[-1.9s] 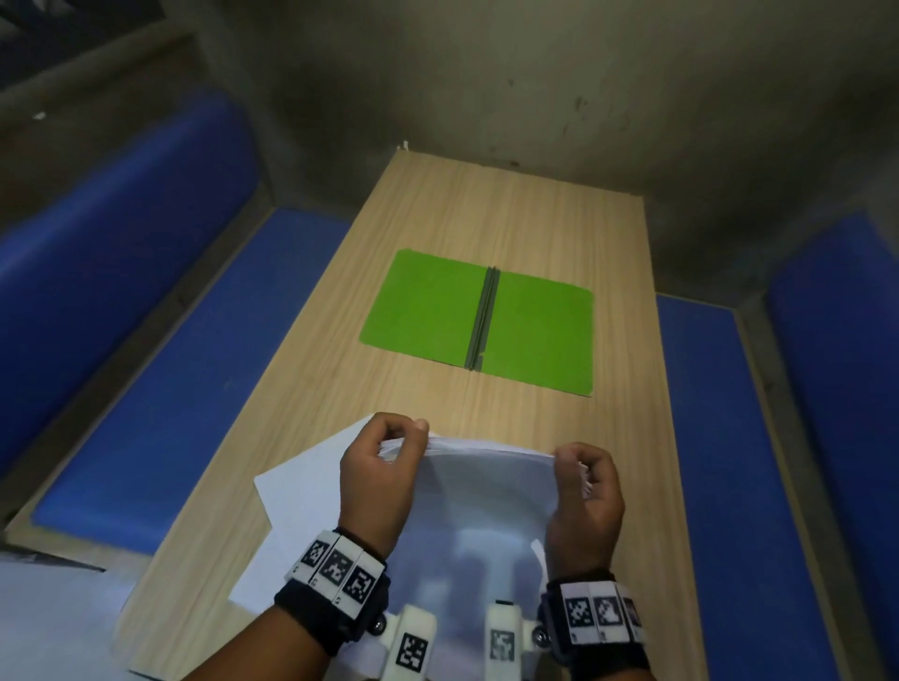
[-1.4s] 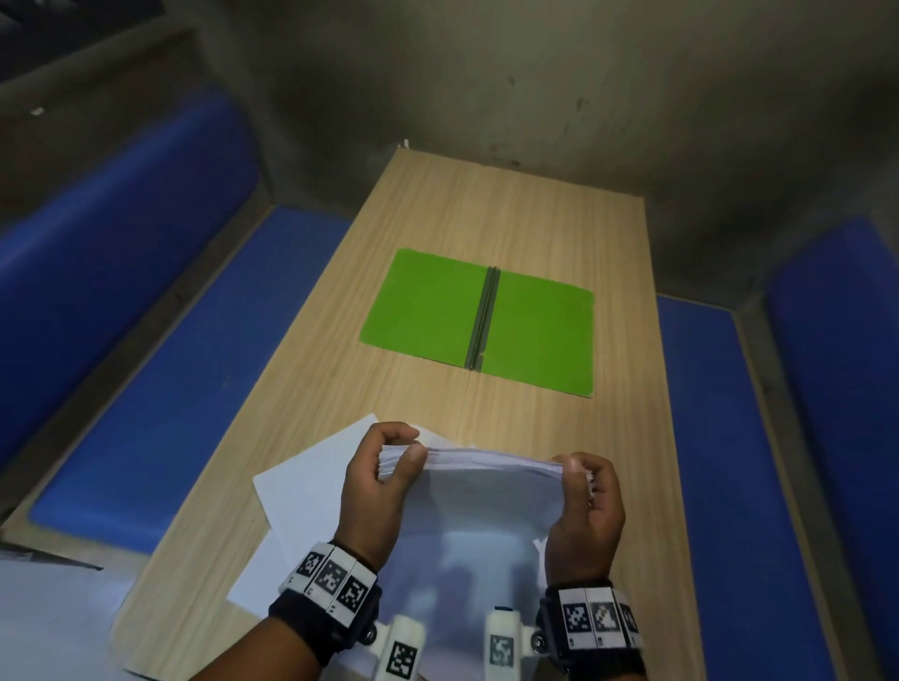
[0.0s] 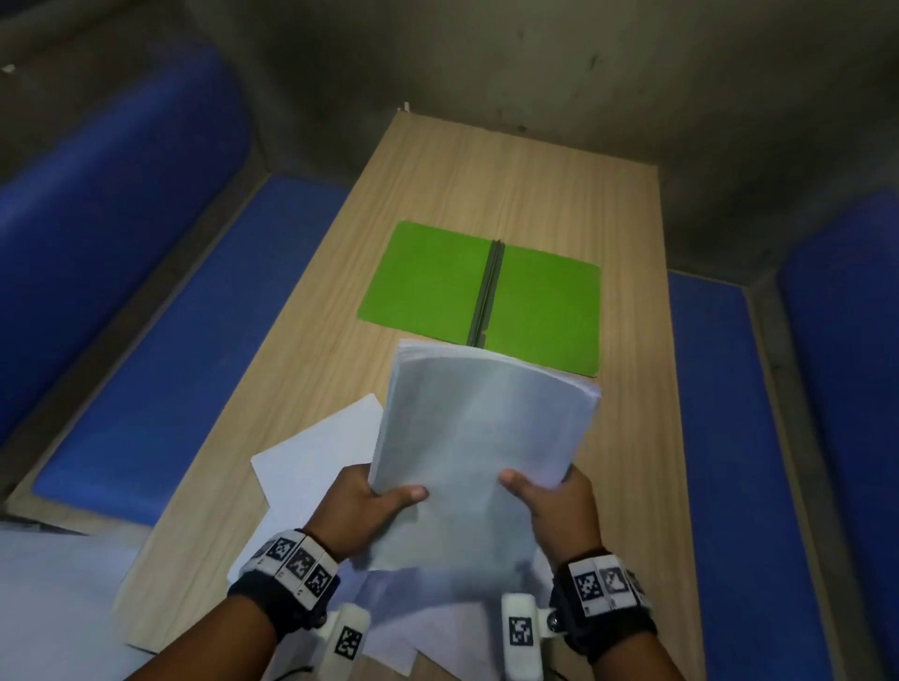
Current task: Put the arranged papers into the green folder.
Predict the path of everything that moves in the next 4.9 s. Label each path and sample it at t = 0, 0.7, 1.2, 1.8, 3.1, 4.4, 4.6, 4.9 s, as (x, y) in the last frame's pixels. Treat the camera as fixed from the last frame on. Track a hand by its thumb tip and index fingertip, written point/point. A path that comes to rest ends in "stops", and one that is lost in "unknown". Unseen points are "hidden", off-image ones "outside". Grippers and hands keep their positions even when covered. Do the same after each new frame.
stack of white papers: (475, 452) (197, 507) (205, 534) (183, 539) (89, 567) (474, 529) (487, 510) (498, 434)
loose white sheets: (449, 618) (464, 540) (434, 525) (423, 487) (351, 576) hidden hidden hidden
left hand: (422, 489)/(414, 490) (182, 547)/(161, 577) (179, 575)/(162, 603) (151, 581)/(137, 602) (67, 613)/(47, 651) (412, 548)/(421, 562) (396, 467)/(438, 498) (443, 469)/(428, 437)
right hand: (503, 470)/(519, 456) (523, 564)/(558, 543) (459, 524)/(509, 522) (473, 487)/(483, 479) (402, 526)/(401, 480) (510, 570)/(535, 531) (521, 536)/(562, 491) (529, 484)/(566, 445)

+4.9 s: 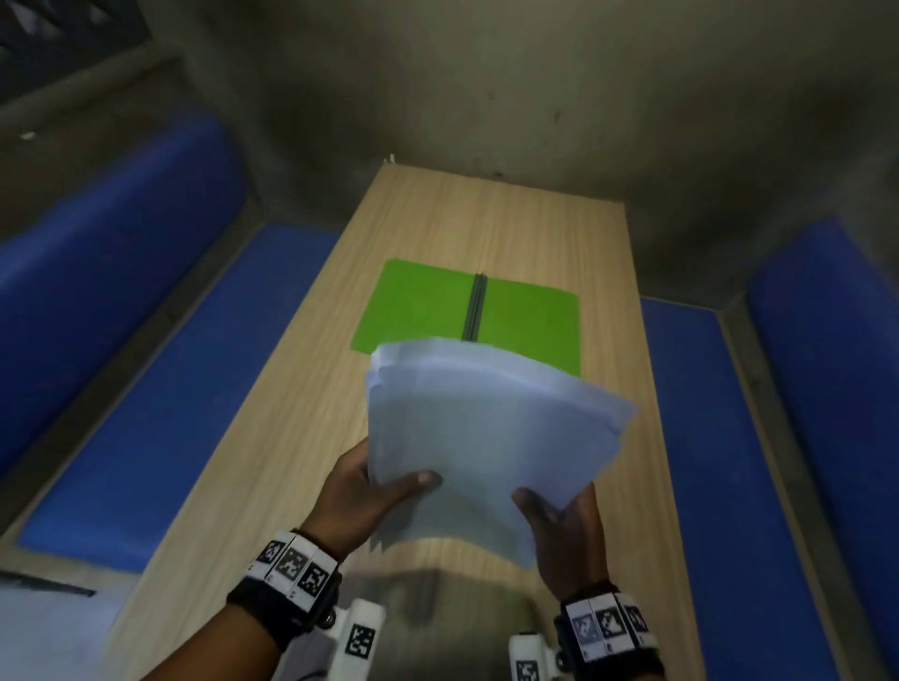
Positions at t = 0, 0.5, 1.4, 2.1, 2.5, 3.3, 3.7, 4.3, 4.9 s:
green folder: (473, 316) (473, 316) (473, 316) (473, 316) (473, 316) (430, 470) (415, 520) (415, 521) (479, 524)
stack of white papers: (485, 442) (468, 482) (468, 490) (477, 449) (531, 482) (521, 494) (486, 533) (485, 532) (535, 546)
left hand: (435, 477)/(419, 448) (428, 479)/(414, 459) (440, 500)/(415, 463) (446, 425)/(433, 404) (462, 369)/(442, 353) (383, 599)/(386, 546) (332, 560)/(298, 530) (283, 527)/(270, 528) (441, 567)/(439, 541)
right hand: (516, 487)/(549, 452) (504, 496)/(525, 470) (489, 504)/(511, 480) (525, 492)/(530, 471) (571, 545)/(577, 521) (566, 558)/(568, 542) (530, 597)/(541, 579) (531, 596)/(555, 579) (561, 545)/(541, 582)

